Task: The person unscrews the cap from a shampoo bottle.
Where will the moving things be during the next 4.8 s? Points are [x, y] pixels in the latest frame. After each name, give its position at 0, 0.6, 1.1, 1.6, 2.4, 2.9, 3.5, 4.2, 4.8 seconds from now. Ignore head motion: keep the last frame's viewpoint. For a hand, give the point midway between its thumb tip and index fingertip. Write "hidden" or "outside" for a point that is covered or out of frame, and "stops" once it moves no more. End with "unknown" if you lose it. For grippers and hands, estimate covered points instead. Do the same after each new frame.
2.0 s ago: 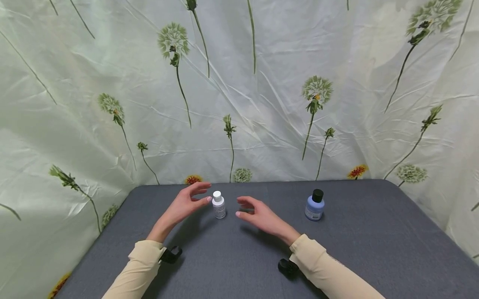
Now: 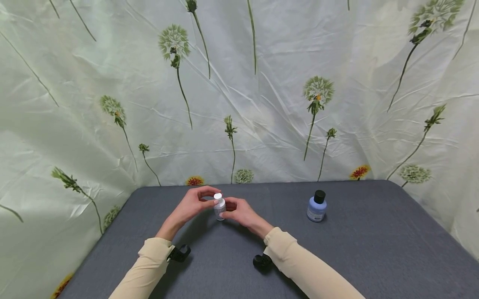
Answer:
small white shampoo bottle: [220, 210] [219, 212] [222, 214] [226, 212] [237, 214] [245, 217] [257, 224] [267, 233] [268, 235]
white bottle cap: [218, 198] [217, 198] [220, 200] [223, 198] [233, 199] [241, 202] [253, 208] [262, 216] [263, 219]
left hand: [217, 198] [215, 199] [219, 201] [222, 199] [232, 200] [240, 202] [253, 209] [262, 217] [264, 219]
right hand: [216, 209] [215, 212] [218, 212] [222, 210] [233, 212] [241, 215] [253, 221] [263, 228] [265, 231]

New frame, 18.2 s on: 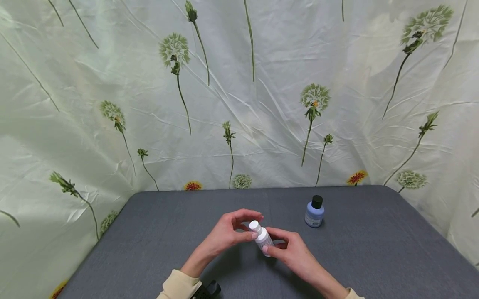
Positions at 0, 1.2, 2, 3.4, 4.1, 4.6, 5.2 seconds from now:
white bottle cap: [254, 227] [254, 228] [254, 227] [250, 220] stops
left hand: [258, 227] [256, 230] [257, 230] [253, 222] [250, 223] stops

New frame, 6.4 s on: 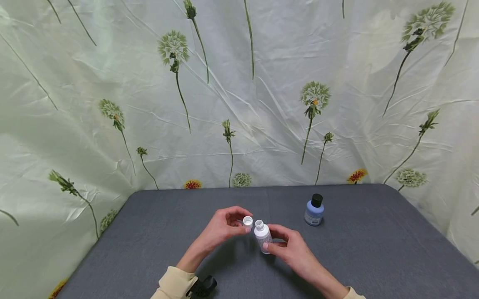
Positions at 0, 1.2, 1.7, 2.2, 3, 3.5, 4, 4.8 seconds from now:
small white shampoo bottle: [263, 238] [262, 237] [252, 231] [241, 221] [234, 212] [229, 210] [226, 208] [225, 208]
white bottle cap: [248, 222] [239, 225] [228, 220] [213, 219] [207, 214] [206, 214] [201, 214] [197, 215]
left hand: [249, 224] [241, 228] [229, 222] [215, 220] [206, 217] [204, 217] [199, 217] [195, 219]
right hand: [259, 236] [258, 237] [248, 229] [237, 221] [231, 213] [225, 211] stops

